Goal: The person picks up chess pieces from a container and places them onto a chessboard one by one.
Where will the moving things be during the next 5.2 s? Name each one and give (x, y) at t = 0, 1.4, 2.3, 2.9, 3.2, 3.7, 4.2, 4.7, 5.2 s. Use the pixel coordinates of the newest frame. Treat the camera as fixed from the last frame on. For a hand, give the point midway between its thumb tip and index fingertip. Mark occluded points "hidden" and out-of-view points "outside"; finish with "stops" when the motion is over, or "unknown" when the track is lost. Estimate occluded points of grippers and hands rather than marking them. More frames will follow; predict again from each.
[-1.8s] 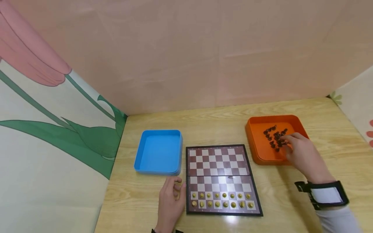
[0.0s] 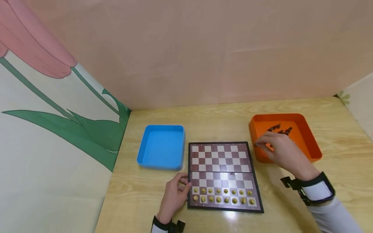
dark chess pawn: (255, 145) (242, 154) stops
dark chess pawn: (277, 145) (277, 145) (277, 145) (277, 145) (277, 145) (276, 144) (275, 145) (256, 145) (240, 149)
right hand: (266, 148) (251, 153) (258, 149) (281, 143) (287, 144) (286, 143) (284, 144) (267, 147) (250, 150)

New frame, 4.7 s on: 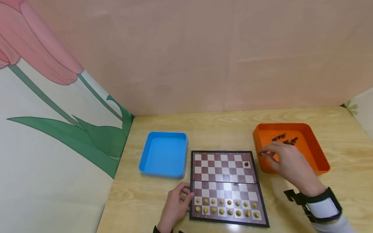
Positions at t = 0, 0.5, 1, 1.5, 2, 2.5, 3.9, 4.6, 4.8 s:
dark chess pawn: (261, 154) (243, 158) (240, 161) (239, 164) stops
right hand: (271, 156) (254, 159) (251, 162) (249, 163) (248, 165) (251, 162) (282, 149) (291, 150) (291, 151)

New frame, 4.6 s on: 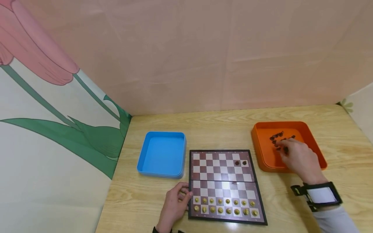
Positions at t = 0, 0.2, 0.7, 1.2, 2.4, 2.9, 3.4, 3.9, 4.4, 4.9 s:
dark chess pawn: (278, 149) (278, 149) (277, 149) (277, 147) (237, 157) (231, 161) stops
left hand: (202, 190) (202, 189) (202, 190) (201, 185) (200, 181) stops
right hand: (289, 149) (289, 149) (289, 151) (289, 148) (248, 158) (239, 162) (239, 163) (239, 163) (250, 158) (263, 152)

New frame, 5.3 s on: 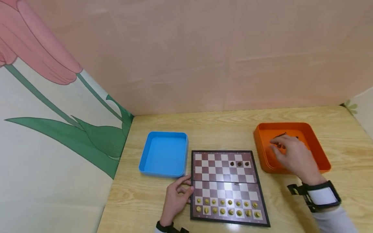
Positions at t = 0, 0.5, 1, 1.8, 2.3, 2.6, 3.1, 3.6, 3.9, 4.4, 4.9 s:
dark chess pawn: (279, 146) (279, 146) (279, 146) (277, 149) (273, 147) (264, 149) (247, 153) (233, 158) (229, 160) (225, 162) (224, 163)
right hand: (279, 147) (287, 146) (290, 147) (289, 148) (284, 148) (275, 151) (257, 155) (243, 160) (238, 161) (235, 163) (235, 163)

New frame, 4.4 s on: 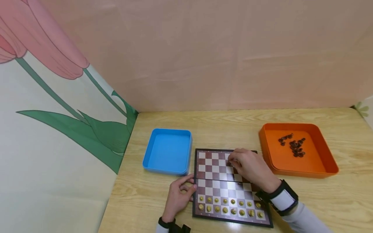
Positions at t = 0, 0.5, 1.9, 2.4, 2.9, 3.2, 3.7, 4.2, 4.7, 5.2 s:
right hand: (239, 163) (239, 163) (254, 157) (270, 151) (286, 146) (288, 145) (293, 146) stops

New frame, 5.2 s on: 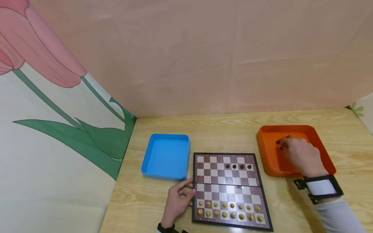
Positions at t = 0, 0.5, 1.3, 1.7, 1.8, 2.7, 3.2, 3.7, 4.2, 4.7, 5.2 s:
dark chess pawn: (281, 148) (277, 144) (244, 152) (229, 158) (227, 159) (221, 165) stops
right hand: (291, 146) (287, 145) (255, 153) (240, 159) (237, 160) (230, 166) (229, 166) (236, 162) (256, 161) (287, 159) (305, 159)

